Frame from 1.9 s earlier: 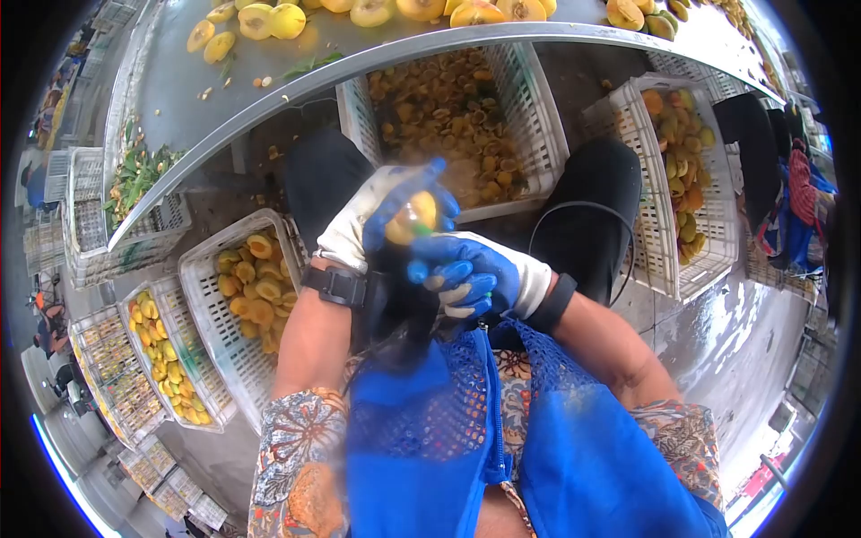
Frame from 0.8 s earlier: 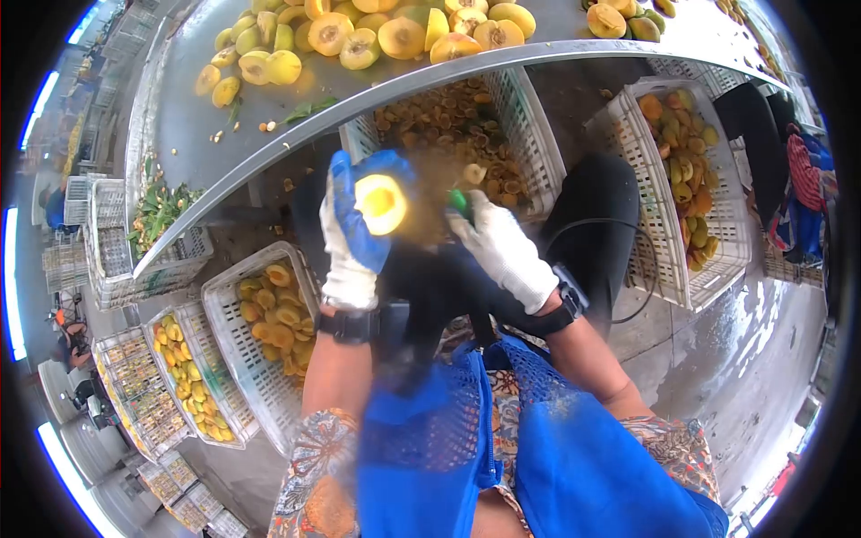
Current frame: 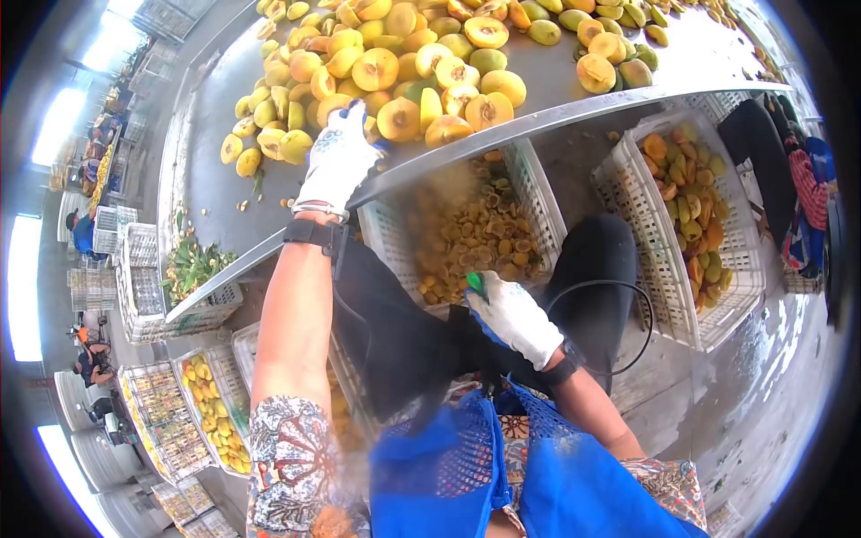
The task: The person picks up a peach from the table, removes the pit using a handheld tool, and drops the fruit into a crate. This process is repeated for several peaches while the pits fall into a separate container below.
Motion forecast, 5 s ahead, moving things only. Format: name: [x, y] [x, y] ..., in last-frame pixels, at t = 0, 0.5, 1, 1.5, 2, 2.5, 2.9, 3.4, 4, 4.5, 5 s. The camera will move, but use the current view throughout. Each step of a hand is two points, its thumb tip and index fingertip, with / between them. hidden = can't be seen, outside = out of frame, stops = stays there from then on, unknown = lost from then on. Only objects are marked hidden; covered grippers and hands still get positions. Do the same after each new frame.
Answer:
green-handled pitting tool: [475, 282] [476, 260] [402, 304] [404, 323] [398, 334] [401, 325] [410, 333] [410, 322] [447, 279] [471, 280] [469, 269]
greenish-yellow peach half: [363, 129] [314, 205] [381, 285] [388, 303] [398, 310] [401, 304] [410, 314] [412, 302] [406, 268] [385, 259] hidden
left hand: [382, 141]/[358, 115] [286, 193]/[316, 169] [333, 262]/[375, 242] [353, 268]/[388, 259] [373, 269]/[407, 275] [377, 256]/[416, 265] [401, 266]/[433, 287] [393, 255]/[428, 267] [371, 236]/[398, 228] [345, 221]/[385, 224] [238, 311]/[225, 303]
right hand: [471, 296]/[485, 287] [460, 277]/[469, 276] [397, 327]/[418, 313] [398, 346]/[415, 337] [395, 346]/[396, 368] [398, 337]/[401, 359] [414, 344]/[415, 371] [424, 325]/[409, 351] [461, 282]/[446, 313] [469, 289]/[485, 289] [469, 284]/[485, 278]

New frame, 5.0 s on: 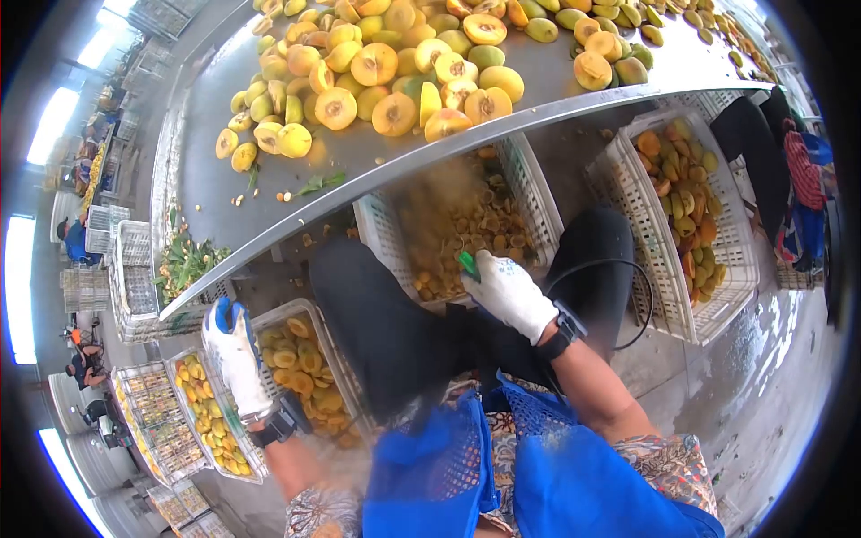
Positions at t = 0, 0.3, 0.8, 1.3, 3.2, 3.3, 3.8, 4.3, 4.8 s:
green-handled pitting tool: [467, 262] [474, 257] [486, 246] [416, 291] [471, 276] [464, 284] [471, 275] [497, 228] [415, 253]
orange-yellow peach half: [394, 114] [394, 114] [321, 129] [387, 264] [369, 259] [310, 282] hidden hidden hidden
yellow peach half: [429, 102] [429, 102] [429, 102] [429, 102] [429, 102] [429, 102] [429, 102] [378, 136] [385, 259]
left hand: [233, 306]/[220, 299] [379, 115]/[346, 114] [313, 123]/[322, 114] [335, 240]/[386, 219] [356, 240]/[363, 220] [297, 268]/[300, 247] [374, 139]/[353, 121] [356, 133]/[368, 115] [339, 242]/[385, 221]
right hand: [467, 277]/[483, 271] [469, 271]/[484, 274] [478, 261]/[489, 255] [412, 315]/[428, 295] [464, 313]/[469, 304] [466, 300]/[474, 297] [464, 290]/[479, 288] [479, 244]/[479, 255] [399, 281]/[408, 269]

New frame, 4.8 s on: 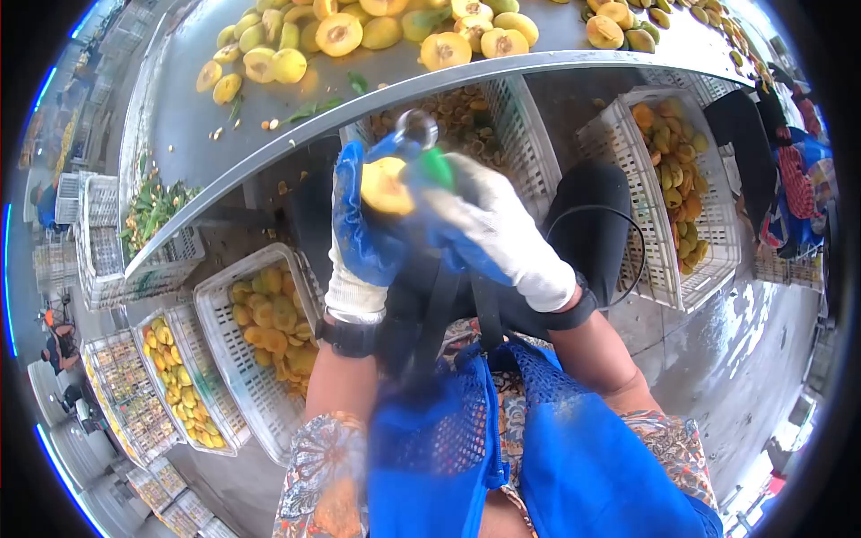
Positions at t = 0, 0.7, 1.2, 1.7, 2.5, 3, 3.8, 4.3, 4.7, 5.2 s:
green-handled pitting tool: [435, 167] [409, 238] [407, 234] [409, 243] [476, 201] [473, 207] [501, 177] [429, 224] [413, 243] [418, 258]
yellow peach half: [386, 186] [388, 210] [389, 209] [399, 223] [376, 193] hidden hidden hidden hidden hidden
orange-yellow peach half: [445, 51] [445, 51] [445, 51] [445, 51] [445, 51] [445, 51] [332, 90] [388, 200] [388, 216] [406, 232]
left hand: [340, 158]/[393, 140] [340, 174]/[400, 164] [344, 164]/[407, 171] [376, 168]/[420, 194] [331, 161]/[369, 150] [324, 90]/[296, 76] [303, 68]/[353, 58] [337, 165]/[378, 139] [347, 178]/[374, 152] [376, 176]/[413, 181]
right hand: [417, 195]/[421, 188] [401, 261]/[423, 250] [402, 261]/[422, 251] [410, 251]/[411, 285] [466, 213]/[475, 219] [470, 218]/[484, 222] [493, 186]/[484, 195] [422, 246]/[445, 231] [404, 270]/[427, 255] [412, 277]/[424, 287]

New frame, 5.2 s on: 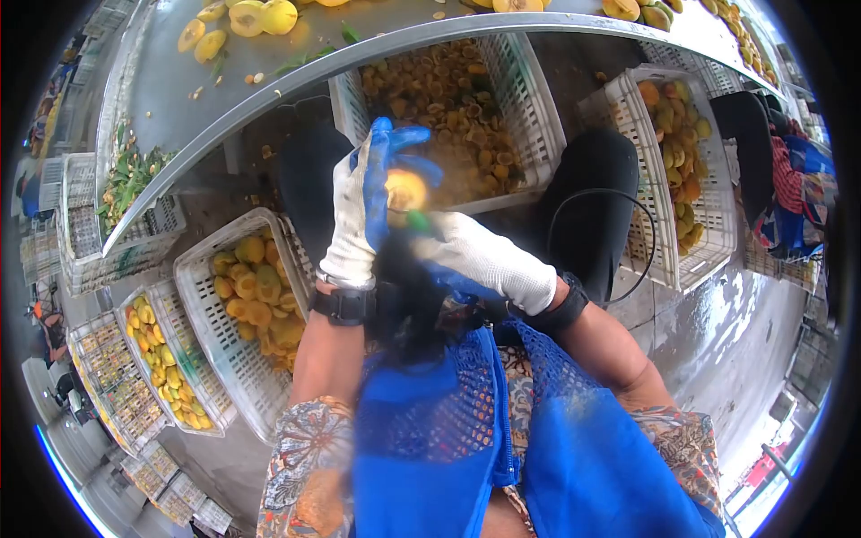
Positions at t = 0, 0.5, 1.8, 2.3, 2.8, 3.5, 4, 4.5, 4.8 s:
green-handled pitting tool: [417, 221] [429, 225] [445, 177] [477, 166] [489, 175] [494, 185] [496, 176] [516, 102] [503, 117]
orange-yellow peach half: [404, 191] [421, 200] [438, 152] [402, 151] hidden hidden hidden hidden hidden
orange-yellow peach half: [518, 4] [518, 4] [518, 4] [518, 4] [518, 4] outside outside [445, 99] [441, 135]
left hand: [374, 126]/[413, 135] [409, 140]/[442, 171] [399, 105]/[441, 108] [349, 114]/[400, 108] [208, 247]/[205, 238] [540, 0]/outside outside [431, 84]/[422, 75] [423, 120]/[414, 107]
right hand: [411, 241]/[423, 253] [425, 237]/[427, 271] [459, 185]/[454, 213] [482, 166]/[456, 194] [496, 190]/[503, 188] [496, 204]/[506, 207] [495, 189]/[506, 199] [496, 114]/[484, 127] [482, 128]/[475, 145]

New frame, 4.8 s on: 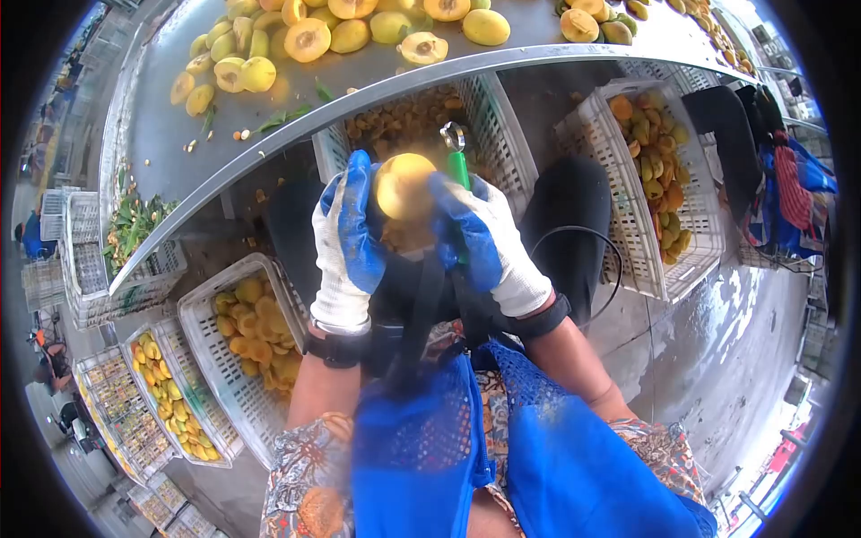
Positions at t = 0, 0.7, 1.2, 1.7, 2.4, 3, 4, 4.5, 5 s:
green-handled pitting tool: [457, 167] [417, 183] [412, 232] [403, 238] [397, 244] [395, 241] [403, 258] [416, 265] [437, 252]
orange-yellow peach half: [405, 187] [400, 223] [380, 205] [378, 213] [383, 223] [381, 221] [394, 243] [409, 248] [410, 205]
left hand: [384, 179]/[378, 165] [420, 240]/[386, 178] [343, 181]/[385, 155] [334, 180]/[376, 167] [351, 193]/[382, 187] [346, 191]/[380, 183] [385, 200]/[408, 217] [411, 202]/[425, 226] [401, 163]/[425, 171]
right hand: [437, 180]/[435, 195] [420, 208]/[428, 188] [406, 252]/[419, 250] [394, 256]/[409, 254] [390, 258]/[403, 265] [387, 256]/[403, 257] [400, 268]/[406, 300] [415, 267]/[423, 304] [440, 231]/[445, 269]

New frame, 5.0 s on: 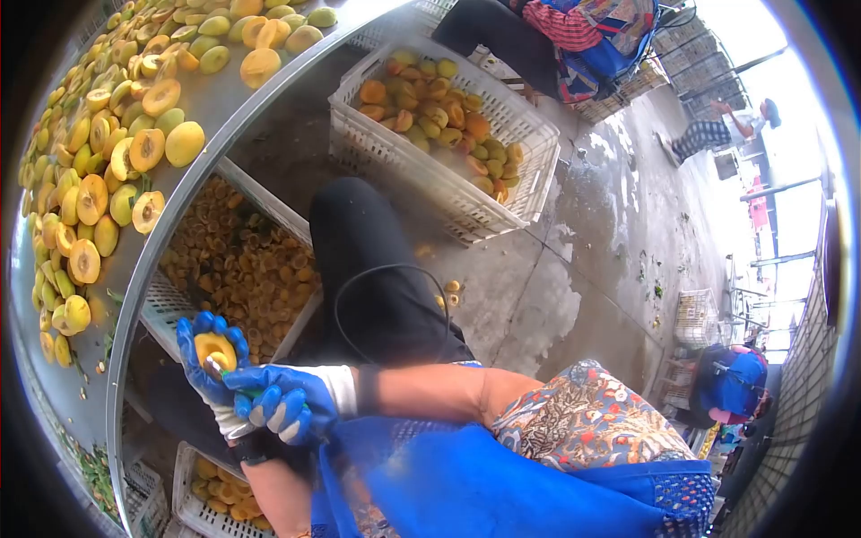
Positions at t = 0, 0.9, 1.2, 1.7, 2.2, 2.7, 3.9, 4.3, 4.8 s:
green-handled pitting tool: [242, 387] [254, 342] [247, 316] [240, 305] [203, 386] [232, 412] [224, 396] [226, 385] [237, 342]
pale yellow peach half: [148, 211] [148, 211] [148, 211] [86, 316] [178, 385] [208, 398] [223, 372] [223, 366] hidden
left hand: [182, 332]/[203, 320] [150, 490]/[139, 492] [134, 219]/[110, 220] [70, 309]/[80, 282] [134, 388]/[150, 344] [161, 381]/[197, 370] [173, 356]/[212, 352] [177, 333]/[212, 345] [111, 401]/[126, 372]
right hand: [235, 368]/[255, 396] [261, 353]/[267, 337] [249, 329]/[264, 325] [237, 330]/[250, 317] [215, 410]/[220, 386] [237, 435]/[255, 425] [236, 393]/[243, 422] [241, 380]/[243, 407] [249, 362]/[258, 351]

